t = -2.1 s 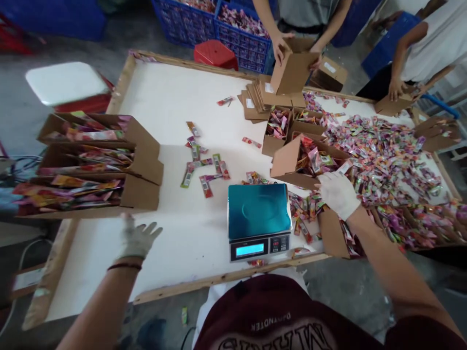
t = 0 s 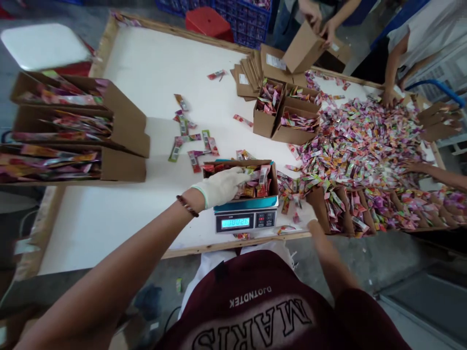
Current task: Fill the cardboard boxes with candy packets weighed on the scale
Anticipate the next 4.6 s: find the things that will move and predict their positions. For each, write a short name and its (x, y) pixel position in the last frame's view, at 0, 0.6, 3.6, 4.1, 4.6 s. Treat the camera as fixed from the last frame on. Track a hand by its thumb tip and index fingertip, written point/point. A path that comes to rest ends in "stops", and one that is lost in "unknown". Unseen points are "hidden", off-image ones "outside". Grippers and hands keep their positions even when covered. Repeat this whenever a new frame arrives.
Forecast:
cardboard box of candy packets: (241, 183) (77, 161) stops
cardboard box of candy packets: (296, 122) (292, 126) (245, 180) (235, 181) (235, 185)
left hand: (237, 186)/(248, 185) (196, 186)/(203, 186) (241, 187)/(248, 174) (173, 187)/(182, 180) (206, 176)/(213, 160)
right hand: (296, 196)/(296, 197) (305, 142)/(308, 132) (297, 185)/(297, 182) (260, 175)/(250, 162) (289, 165)/(286, 158)

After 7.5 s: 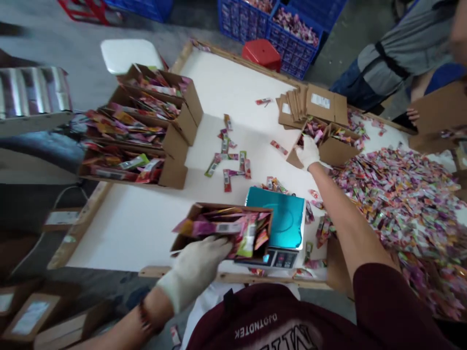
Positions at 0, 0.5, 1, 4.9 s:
cardboard box of candy packets: (225, 231) (113, 199) (141, 170) (141, 174)
cardboard box of candy packets: hidden (307, 148) (287, 226) (283, 223)
left hand: (238, 257)/(242, 246) (122, 203)/(136, 207) (149, 179)/(138, 187) unknown

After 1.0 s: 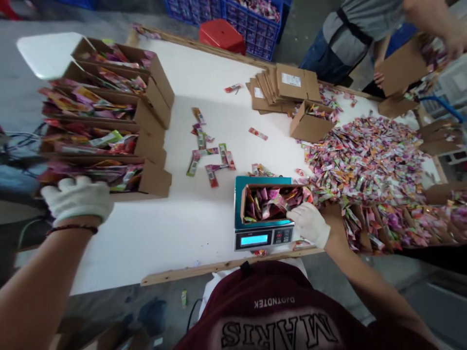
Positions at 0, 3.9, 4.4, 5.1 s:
cardboard box of candy packets: (276, 204) (274, 205) (241, 221) (273, 196)
cardboard box of candy packets: hidden (282, 120) (279, 120) (294, 151)

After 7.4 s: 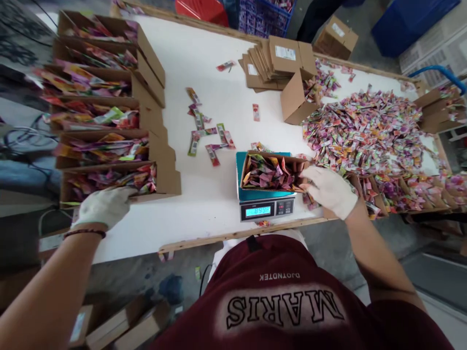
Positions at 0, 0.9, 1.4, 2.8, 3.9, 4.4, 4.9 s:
cardboard box of candy packets: (301, 97) (301, 97) (301, 97) (301, 97) (301, 97) (295, 96) (289, 94)
cardboard box of candy packets: (274, 173) (274, 174) (274, 174) (274, 174) (234, 195) (140, 201) (133, 179)
left hand: (136, 196)/(135, 197) (259, 170)/(268, 152) (272, 161)/(274, 145) (228, 215)/(230, 217) (225, 219)/(236, 216) (150, 213)/(157, 217) (141, 188)/(145, 187)

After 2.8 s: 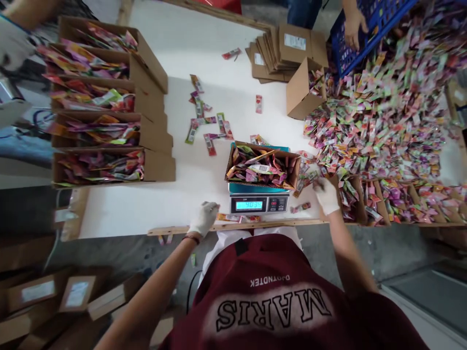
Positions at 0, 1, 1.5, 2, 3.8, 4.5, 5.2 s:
cardboard box of candy packets: (306, 89) (306, 89) (300, 86) (294, 83) (259, 164) stops
cardboard box of candy packets: (263, 167) (218, 184) (122, 179) (123, 158) (132, 157) stops
left hand: (216, 205)/(218, 208) (206, 208)/(220, 207) (132, 195)/(140, 199) (132, 169)/(137, 169) (252, 170)/(251, 172) (176, 200)/(178, 199) (235, 225)/(233, 218)

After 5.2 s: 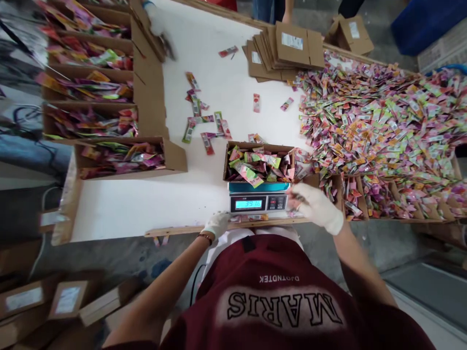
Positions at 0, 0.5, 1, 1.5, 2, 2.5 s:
cardboard box of candy packets: (260, 164) (260, 164) (260, 164) (260, 164) (257, 164) (179, 197)
orange candy packet: (235, 220) (203, 211) hidden hidden hidden hidden
pink candy packet: hidden (253, 220) (250, 219) (295, 203) hidden hidden
left hand: (235, 225)/(232, 218) (201, 210)/(204, 214) (225, 178)/(229, 172) (215, 195)/(217, 196) (258, 189)/(258, 185) (176, 226)/(187, 223)
right hand: (288, 202)/(283, 197) (254, 229)/(255, 222) (253, 229)/(254, 225) (297, 207)/(289, 209) (324, 173)/(330, 168) (326, 199)/(327, 197)

